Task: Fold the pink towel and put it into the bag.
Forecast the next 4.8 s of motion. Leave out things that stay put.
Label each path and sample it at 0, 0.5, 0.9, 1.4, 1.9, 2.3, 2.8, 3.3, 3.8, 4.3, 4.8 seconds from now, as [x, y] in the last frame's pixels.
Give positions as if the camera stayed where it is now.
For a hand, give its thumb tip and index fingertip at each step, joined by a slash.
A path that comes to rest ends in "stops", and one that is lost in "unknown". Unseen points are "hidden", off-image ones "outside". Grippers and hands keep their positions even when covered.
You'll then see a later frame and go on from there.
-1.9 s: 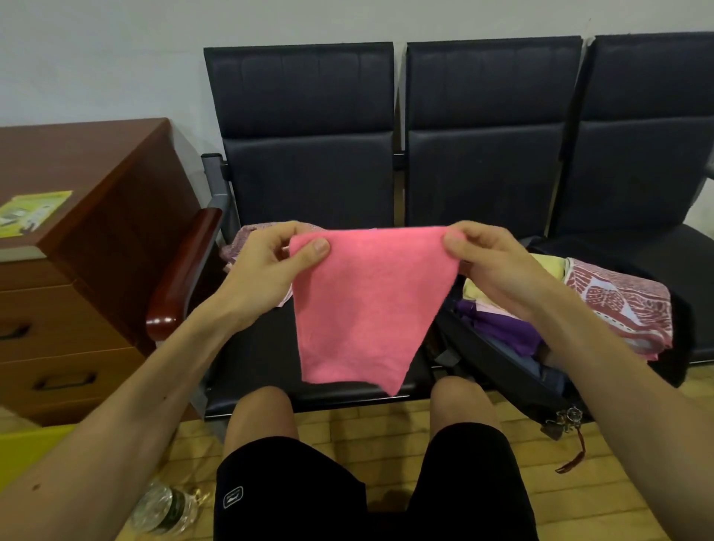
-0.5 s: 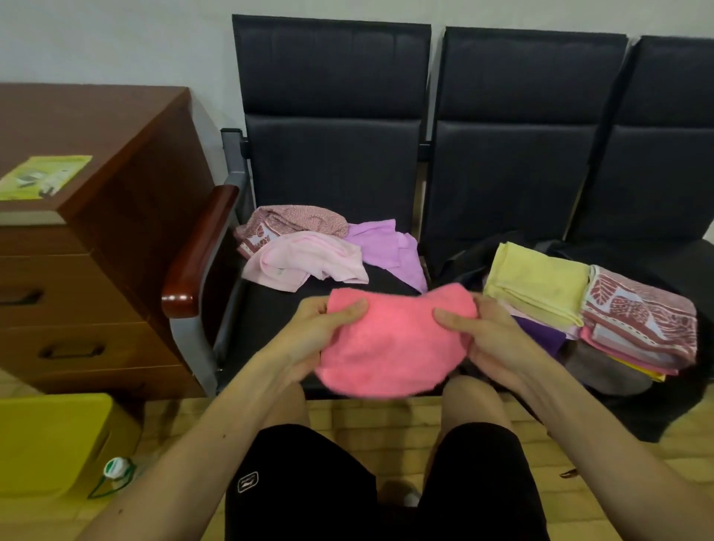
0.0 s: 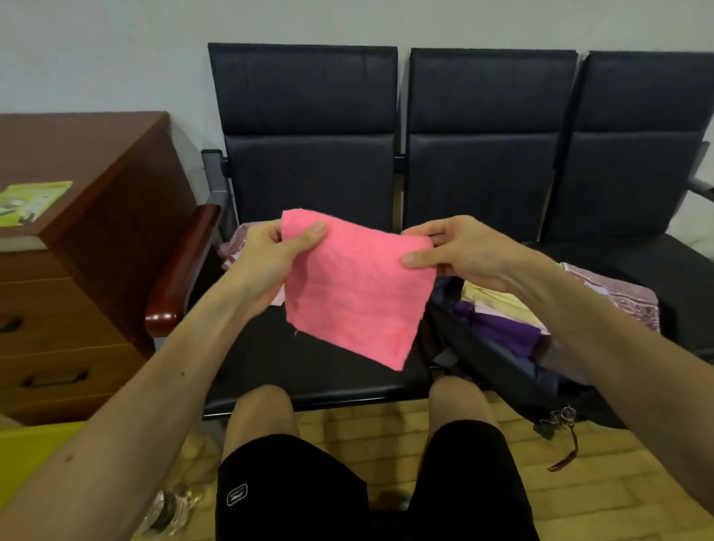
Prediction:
bright pink towel: [357, 287] [367, 263] [377, 248] [411, 279] [462, 319] [514, 276] [513, 283] [519, 274] stops
pale pink towel: [278, 296] [278, 296] [278, 296] [278, 296] [278, 296] [278, 296] [278, 296] [278, 296] [278, 296] [275, 271] [299, 227]
left hand: [324, 225]/[327, 229] [318, 206]/[321, 200] [325, 194]/[335, 181] [394, 257]/[383, 182] [443, 310]/[433, 262] [498, 268]/[489, 230] [485, 275]/[482, 251] [365, 266]/[364, 269] [305, 274]/[297, 281] [305, 248]/[307, 250] [293, 98]/[308, 111]
right hand: [403, 265]/[398, 243] [412, 223]/[418, 203] [431, 218]/[444, 217] [446, 289]/[435, 278] [491, 314]/[495, 304] [536, 271]/[546, 263] [538, 279]/[555, 274] [404, 273]/[404, 261] [326, 278]/[322, 273] [313, 249]/[307, 242] [323, 108]/[321, 128]

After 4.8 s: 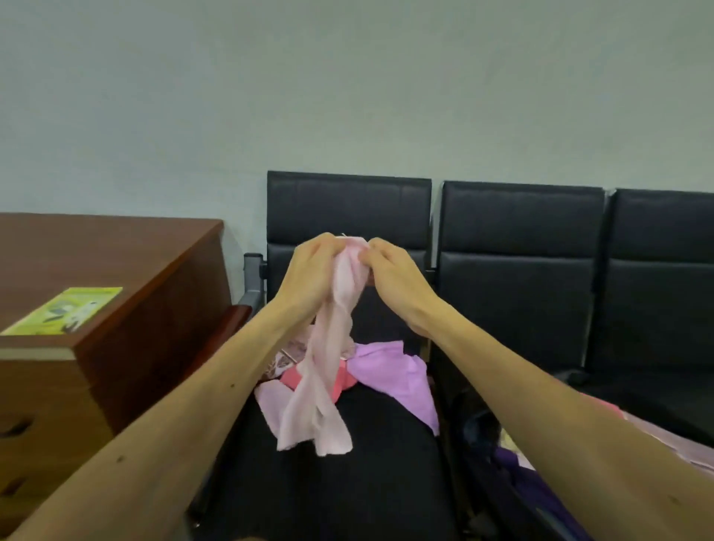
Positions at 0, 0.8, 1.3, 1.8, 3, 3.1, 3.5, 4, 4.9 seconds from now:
pale pink towel: [326, 357] [434, 464] [395, 449] [403, 516] outside outside outside outside outside
left hand: [336, 243]/[348, 257] [454, 334]/[449, 320] [474, 297]/[442, 338] [298, 399]/[320, 407] [332, 496]/[332, 499] [341, 502]/[345, 508] [392, 524]/[406, 518] outside/[427, 521] [368, 473]/[389, 478]
right hand: [364, 255]/[360, 273] [440, 203]/[480, 247] [430, 468]/[417, 423] [553, 472]/[542, 480] [453, 525]/[446, 534] [443, 524]/[436, 538] [418, 534]/outside [423, 523]/outside outside/[380, 526]

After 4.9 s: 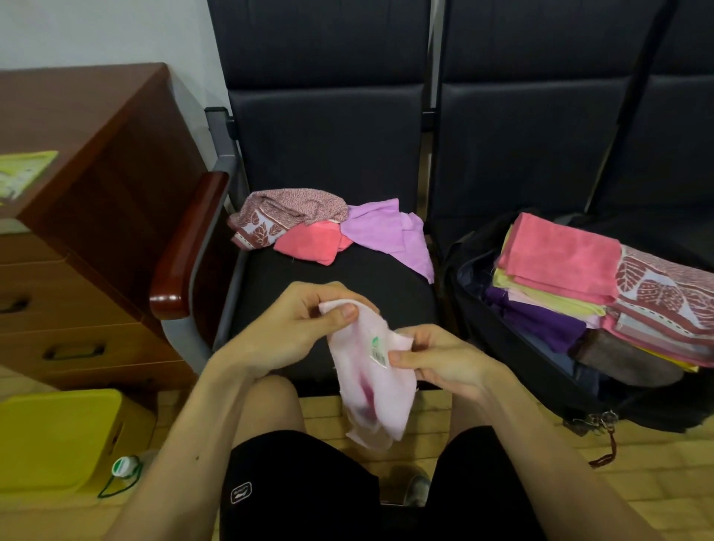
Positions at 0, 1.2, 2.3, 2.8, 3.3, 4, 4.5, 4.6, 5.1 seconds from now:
pale pink towel: [370, 374] [382, 361] [415, 335] [382, 359] [395, 356] [381, 339] [387, 335] [387, 338] [384, 352]
left hand: [354, 306]/[377, 309] [379, 299]/[388, 296] [388, 372]/[396, 383] [370, 314]/[375, 296] [351, 307]/[366, 302] [320, 283]/[327, 262] [326, 276]/[320, 247] [325, 272]/[324, 247] [388, 304]/[352, 235]
right hand: [383, 361]/[372, 350] [376, 407]/[379, 397] [476, 250]/[455, 249] [401, 325]/[380, 320] [451, 288]/[428, 306] [440, 267]/[435, 257] [458, 261]/[453, 255] [459, 263]/[457, 251] [480, 290]/[460, 264]

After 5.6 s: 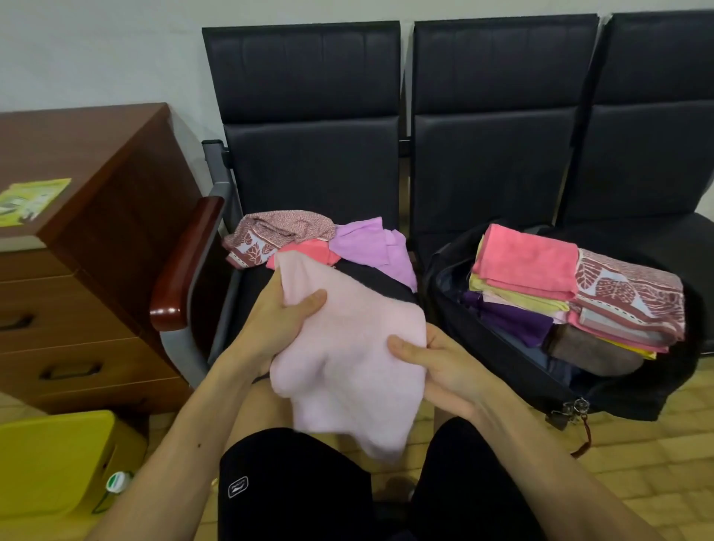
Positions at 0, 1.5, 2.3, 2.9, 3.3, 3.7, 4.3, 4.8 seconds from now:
pale pink towel: [351, 357] [360, 337] [365, 346] [391, 335] [403, 336] [485, 335] [534, 261] [529, 275]
left hand: [325, 290]/[314, 260] [319, 323]/[318, 287] [324, 304]/[330, 293] [347, 283]/[352, 288] [337, 256]/[348, 258] [452, 315]/[458, 313] [514, 246]/[510, 230] [506, 260]/[502, 245]
right hand: [384, 342]/[363, 328] [395, 311]/[398, 256] [399, 332]/[399, 313] [439, 309]/[427, 296] [440, 331]/[426, 308] [517, 291]/[505, 295] [567, 243]/[570, 246] [553, 264]/[570, 267]

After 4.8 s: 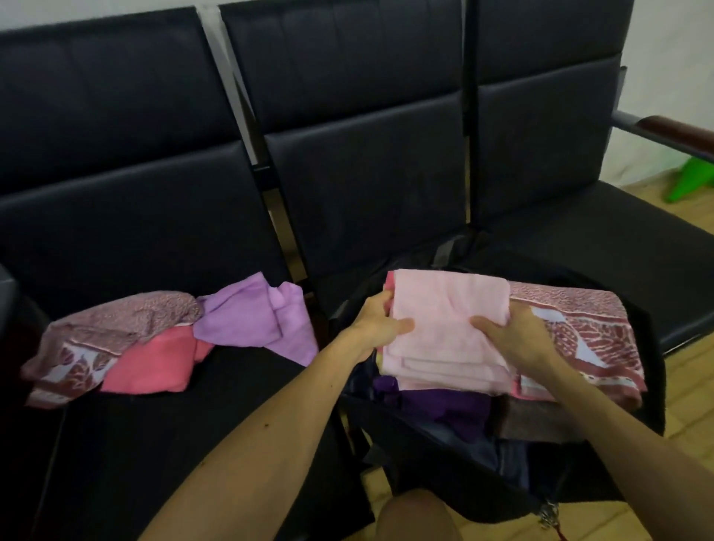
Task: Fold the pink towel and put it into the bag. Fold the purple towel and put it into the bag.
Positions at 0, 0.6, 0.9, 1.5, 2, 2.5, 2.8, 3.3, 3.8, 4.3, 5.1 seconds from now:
light purple towel: [257, 317] [257, 317] [257, 317] [232, 316] [138, 323] hidden hidden hidden outside outside outside
left hand: [413, 325]/[407, 299] [251, 345]/[251, 348] [249, 351]/[248, 341] [232, 339]/[240, 345] outside unknown
right hand: [473, 318]/[493, 311] [278, 346]/[274, 345] [269, 341]/[262, 332] [252, 331]/[258, 337] outside/[1, 102] unknown

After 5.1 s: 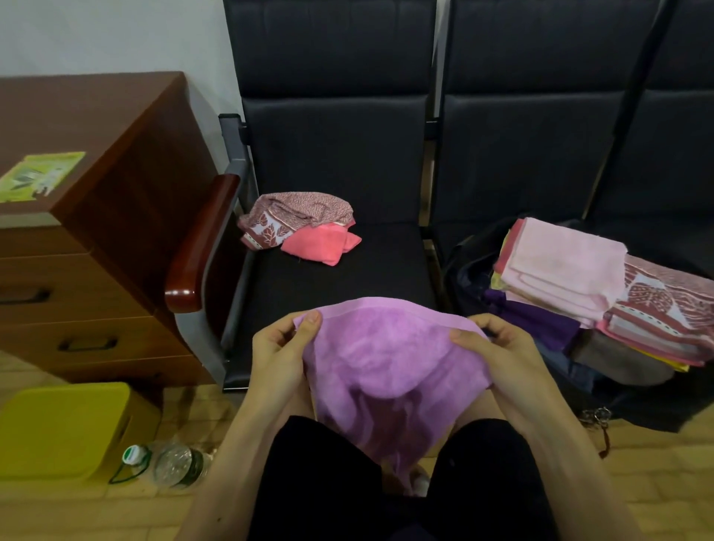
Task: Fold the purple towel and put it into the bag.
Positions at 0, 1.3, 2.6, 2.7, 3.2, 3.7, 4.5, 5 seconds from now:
light purple towel: [390, 368] [401, 370] [407, 330] [410, 331] [353, 342] [413, 358] [380, 387] [387, 355]
left hand: [319, 316]/[332, 316] [414, 363]/[412, 339] [350, 269]/[361, 280] [353, 264]/[365, 274] [316, 232]/[330, 231] [342, 299]/[378, 310] [364, 316]/[376, 316] [353, 293]/[361, 290]
right hand: [449, 337]/[451, 332] [407, 326]/[417, 310] [459, 305]/[441, 288] [461, 297]/[444, 285] [373, 438]/[371, 432] [445, 308]/[428, 290] [423, 375]/[403, 364] [410, 347]/[424, 313]

